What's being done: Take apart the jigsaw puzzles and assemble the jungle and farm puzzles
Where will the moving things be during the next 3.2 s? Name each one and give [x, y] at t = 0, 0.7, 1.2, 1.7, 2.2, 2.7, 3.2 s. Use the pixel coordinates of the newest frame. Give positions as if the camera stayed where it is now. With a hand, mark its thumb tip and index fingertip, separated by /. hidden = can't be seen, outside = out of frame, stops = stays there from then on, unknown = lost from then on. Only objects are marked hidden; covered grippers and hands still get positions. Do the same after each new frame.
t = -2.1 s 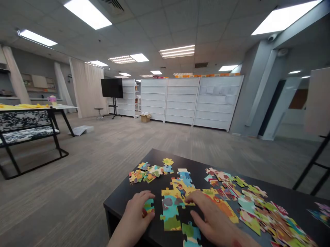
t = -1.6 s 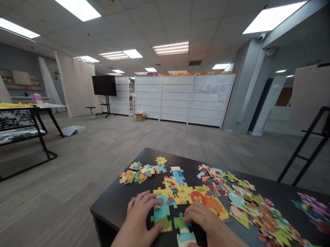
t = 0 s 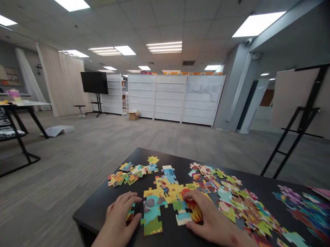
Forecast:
blue, green and cream edge puzzle piece: [181, 212] [190, 191] [182, 174] [181, 176] stops
left hand: [134, 213]/[141, 202] [160, 224]/[169, 211] [161, 225]/[168, 214] [162, 224]/[168, 214] [162, 224]/[168, 214] [166, 222]/[168, 209] [166, 224]/[169, 209]
right hand: [193, 226]/[184, 202] [191, 192]/[189, 188] [181, 174]/[182, 164] [181, 177]/[183, 174] [180, 178]/[182, 176] [180, 170]/[182, 172] [182, 179]/[184, 174]

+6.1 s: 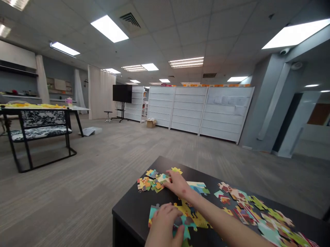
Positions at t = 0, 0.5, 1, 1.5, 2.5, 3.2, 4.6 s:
cream puzzle piece with green and teal patches: [163, 179] [184, 213] [201, 221] [198, 221] [190, 234] [152, 191] [160, 196]
blue and yellow elephant puzzle piece: [176, 180] [176, 180] [176, 180] [176, 180] [176, 180] [174, 180] [209, 197]
left hand: [177, 230]/[183, 216] [182, 211]/[180, 206] [194, 230]/[191, 229] [193, 218]/[188, 219] [184, 213]/[184, 203] [148, 192]/[146, 184] [157, 197]/[153, 190]
right hand: [165, 183]/[164, 173] [192, 207]/[187, 187] [204, 221]/[201, 211] [201, 227]/[196, 215] [201, 230]/[194, 217] [179, 180]/[181, 182] [207, 200]/[205, 200]

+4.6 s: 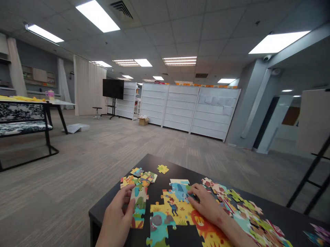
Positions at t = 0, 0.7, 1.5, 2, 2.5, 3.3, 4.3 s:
teal corner puzzle piece with cattails: [138, 218] hidden hidden [141, 212] [145, 208] [189, 235] [149, 240]
cream puzzle piece with green and teal patches: [140, 194] [155, 201] [157, 194] stops
blue and yellow elephant puzzle piece: [191, 193] [194, 197] [196, 201] stops
left hand: [136, 195]/[135, 188] [147, 203]/[150, 192] [152, 204]/[153, 199] [139, 218]/[146, 197] [145, 214]/[150, 196] [151, 222]/[158, 212] [144, 243]/[152, 227]
right hand: [189, 195]/[187, 196] [184, 198]/[184, 201] [163, 195]/[162, 191] [186, 214]/[176, 210] [186, 213]/[177, 208] [191, 223]/[186, 216] [182, 244]/[172, 234]

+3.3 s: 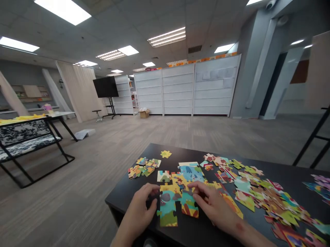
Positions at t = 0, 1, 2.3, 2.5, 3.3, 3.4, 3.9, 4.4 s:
teal corner puzzle piece with cattails: [189, 204] [154, 214] [149, 209] stops
cream puzzle piece with green and teal patches: [164, 176] [164, 176] [164, 176] [164, 176] [164, 176] [162, 173] [167, 166] [145, 188]
yellow and brown edge puzzle piece: hidden hidden [152, 165] [153, 167] [155, 186] [153, 187] [137, 187] hidden
left hand: [156, 200]/[162, 192] [153, 217]/[159, 204] [161, 215]/[163, 199] [159, 213]/[163, 197] [154, 187]/[154, 173] [152, 185]/[153, 175] [134, 186]/[133, 181] [138, 190]/[140, 183]
right hand: [193, 195]/[188, 190] [186, 213]/[177, 206] [149, 168]/[151, 160] [155, 167]/[153, 162] [161, 178]/[157, 173] [160, 174]/[157, 170] [162, 161]/[163, 159] [135, 175]/[127, 172]

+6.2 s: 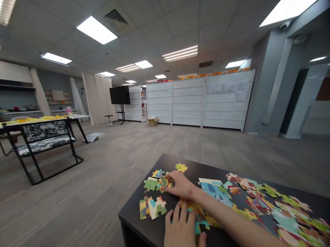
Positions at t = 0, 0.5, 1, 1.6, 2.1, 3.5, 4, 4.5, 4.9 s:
green and yellow tree trunk puzzle piece: [164, 184] [221, 210] [220, 211] [221, 205] [237, 189] [239, 205] stops
left hand: [202, 232]/[195, 212] [188, 233]/[193, 217] [190, 236]/[197, 223] [189, 234]/[196, 222] [189, 233]/[196, 223] unknown
right hand: [167, 190]/[164, 178] [218, 217]/[213, 201] [228, 224]/[216, 196] [225, 216]/[218, 198] [246, 187]/[237, 181] [264, 206]/[249, 203] [237, 184]/[230, 176] [247, 183]/[245, 185] [167, 177]/[164, 177]

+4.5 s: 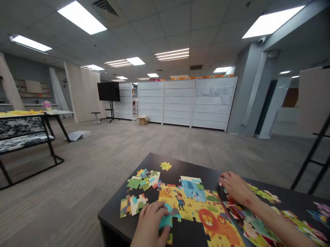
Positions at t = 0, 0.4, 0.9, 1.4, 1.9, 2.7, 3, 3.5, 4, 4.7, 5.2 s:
green treetop corner puzzle piece: [135, 183] [135, 183] [153, 176] [208, 182] [209, 184] hidden hidden hidden hidden [212, 185] [212, 185]
yellow puzzle piece with green patch: [166, 166] [166, 166] [166, 166] [166, 166] [166, 166] [166, 166] [165, 166] [172, 173] [182, 184] [198, 234] [197, 235]
left hand: [163, 229]/[170, 216] [171, 229]/[172, 213] [166, 228]/[170, 214] [162, 229]/[170, 214] [160, 229]/[171, 215] [167, 229]/[171, 214] [158, 222]/[167, 210] [159, 234]/[173, 216] [164, 225]/[172, 216] [184, 245]/[193, 234] outside/[193, 234]
right hand: [220, 177]/[219, 179] [151, 175]/[148, 175] [154, 172]/[151, 168] [205, 181]/[202, 178] [207, 184]/[202, 180] [172, 167]/[173, 165] [164, 166]/[166, 163] [172, 170]/[174, 168] [184, 183]/[182, 176] [223, 227]/[214, 225] [211, 242]/[200, 231]

